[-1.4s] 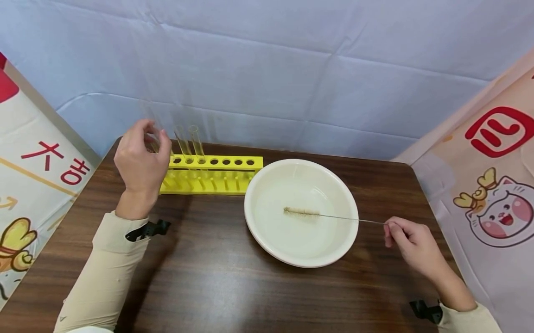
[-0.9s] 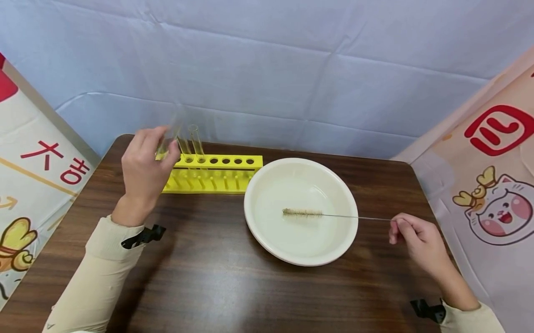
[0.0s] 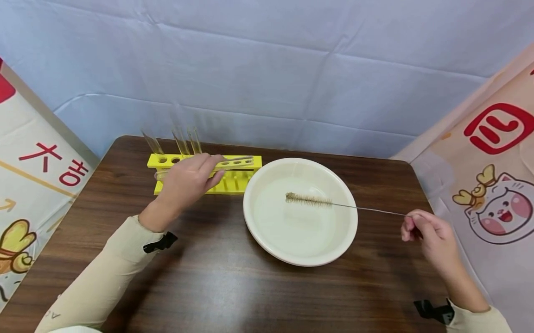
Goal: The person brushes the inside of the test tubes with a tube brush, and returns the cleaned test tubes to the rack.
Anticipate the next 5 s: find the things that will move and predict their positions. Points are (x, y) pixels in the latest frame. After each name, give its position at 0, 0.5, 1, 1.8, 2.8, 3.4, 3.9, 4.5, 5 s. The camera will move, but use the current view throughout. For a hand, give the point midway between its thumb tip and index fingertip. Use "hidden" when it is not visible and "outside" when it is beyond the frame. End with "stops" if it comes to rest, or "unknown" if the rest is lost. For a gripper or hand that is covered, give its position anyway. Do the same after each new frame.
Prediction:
wire-handled tube brush: (344, 205) (348, 200) (347, 198) (329, 197) (311, 193) (292, 196) (288, 196) (292, 201) (291, 200)
clear glass test tube: (204, 168) (222, 177) (236, 181) (244, 185) (250, 183) (264, 191) (269, 191) stops
left hand: (229, 163) (249, 179) (262, 183) (268, 188) (274, 185) (287, 196) (292, 196) (295, 201) (291, 201)
right hand: (417, 222) (423, 220) (424, 220) (399, 215) (378, 213) (355, 215) (344, 215) (353, 221) (355, 223)

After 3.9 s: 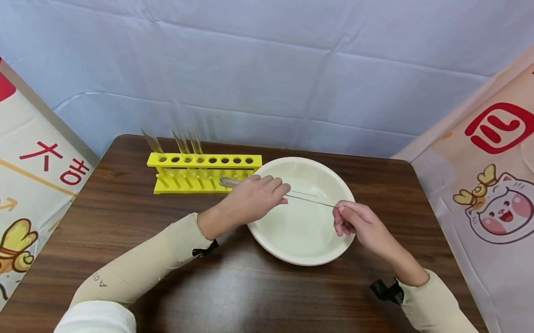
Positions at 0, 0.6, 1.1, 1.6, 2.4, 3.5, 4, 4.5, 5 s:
wire-handled tube brush: (288, 195) (292, 200) (290, 199) (294, 200) (306, 200) (320, 207) (325, 206) (328, 205) (329, 202)
clear glass test tube: (269, 191) (272, 194) (270, 193) (259, 189) (247, 187) (241, 187) stops
left hand: (292, 195) (294, 200) (291, 200) (280, 196) (272, 193) (265, 191) stops
right hand: (344, 215) (353, 220) (355, 222) (357, 219) (376, 215) (392, 228) (404, 229) (406, 228) (406, 224)

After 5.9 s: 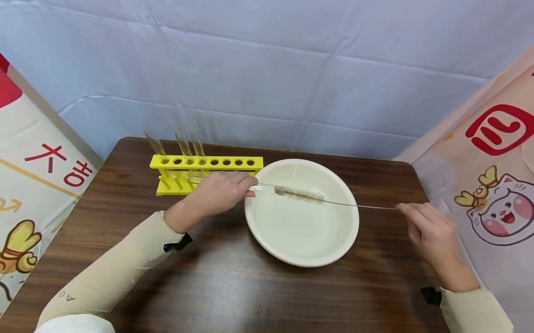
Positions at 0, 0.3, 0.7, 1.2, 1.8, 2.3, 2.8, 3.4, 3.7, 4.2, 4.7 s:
wire-handled tube brush: (335, 203) (336, 205) (322, 203) (309, 202) (285, 200) (282, 197) (283, 201) (286, 201) (290, 199) (303, 200) (312, 200)
clear glass test tube: (237, 185) (241, 187) (246, 188) (250, 190) (262, 194) (265, 190) (264, 193) (263, 192) (259, 191) (249, 188) (249, 188)
left hand: (261, 189) (264, 191) (270, 191) (273, 195) (285, 200) (286, 195) (285, 199) (282, 200) (280, 198) (274, 194) (272, 193)
right hand: (411, 208) (415, 207) (399, 205) (381, 202) (349, 205) (338, 208) (341, 220) (344, 219) (354, 218) (372, 218) (383, 217)

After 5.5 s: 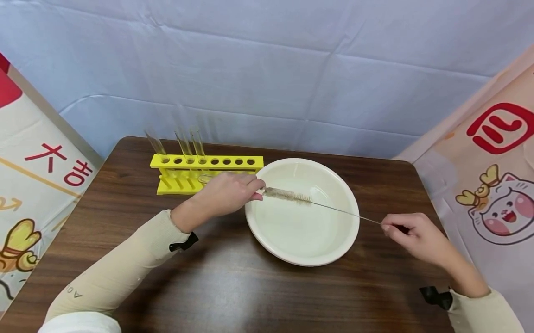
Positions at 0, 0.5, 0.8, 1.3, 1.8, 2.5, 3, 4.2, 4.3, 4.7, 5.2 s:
wire-handled tube brush: (322, 205) (333, 208) (335, 209) (333, 203) (336, 200) (334, 200) (318, 198) (285, 197) stops
clear glass test tube: (245, 187) (246, 186) (246, 187) (241, 185) (240, 184) (242, 185) (248, 187) (267, 193) stops
left hand: (268, 192) (268, 192) (268, 192) (264, 190) (263, 189) (265, 190) (270, 191) (287, 199) stops
right hand: (390, 231) (411, 230) (414, 230) (397, 222) (406, 217) (410, 215) (391, 211) (345, 211) (341, 216) (341, 220) (343, 220)

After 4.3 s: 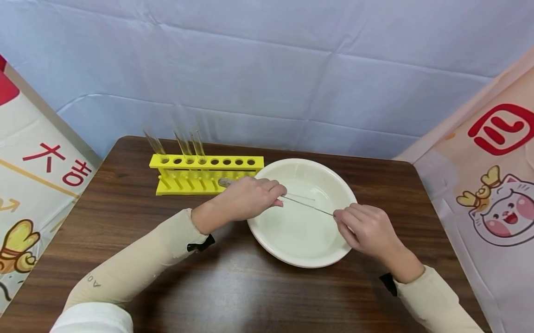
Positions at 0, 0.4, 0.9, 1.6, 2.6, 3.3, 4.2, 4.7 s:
wire-handled tube brush: (285, 197) (285, 197) (287, 200) (298, 203) (316, 205) (326, 206) (324, 208) (330, 205)
clear glass test tube: (267, 192) (269, 193) (269, 196) (260, 194) (251, 191) (246, 190) (244, 188) (242, 186)
left hand: (287, 199) (289, 199) (288, 203) (280, 201) (274, 197) (268, 194) (266, 192) (265, 191)
right hand: (342, 217) (342, 222) (344, 221) (363, 220) (387, 220) (398, 219) (387, 225) (395, 219)

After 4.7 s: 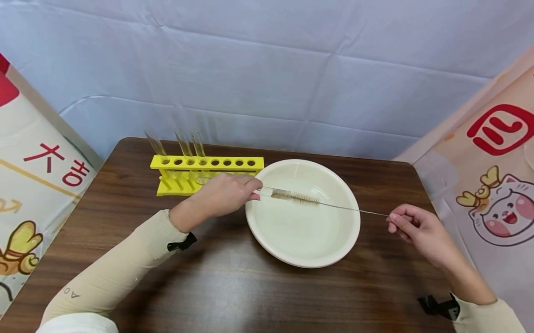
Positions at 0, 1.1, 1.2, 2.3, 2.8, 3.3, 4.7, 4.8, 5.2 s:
wire-handled tube brush: (330, 205) (331, 200) (331, 200) (308, 199) (287, 201) (280, 200) (301, 202) (305, 201) (317, 200)
clear glass test tube: (243, 187) (241, 186) (240, 186) (251, 189) (261, 193) (266, 195) (246, 190) (245, 189) (240, 187)
left hand: (265, 191) (263, 191) (263, 191) (273, 194) (282, 201) (287, 203) (268, 196) (267, 195) (262, 193)
right hand: (394, 219) (395, 222) (395, 222) (372, 216) (350, 211) (335, 214) (368, 217) (372, 217) (386, 217)

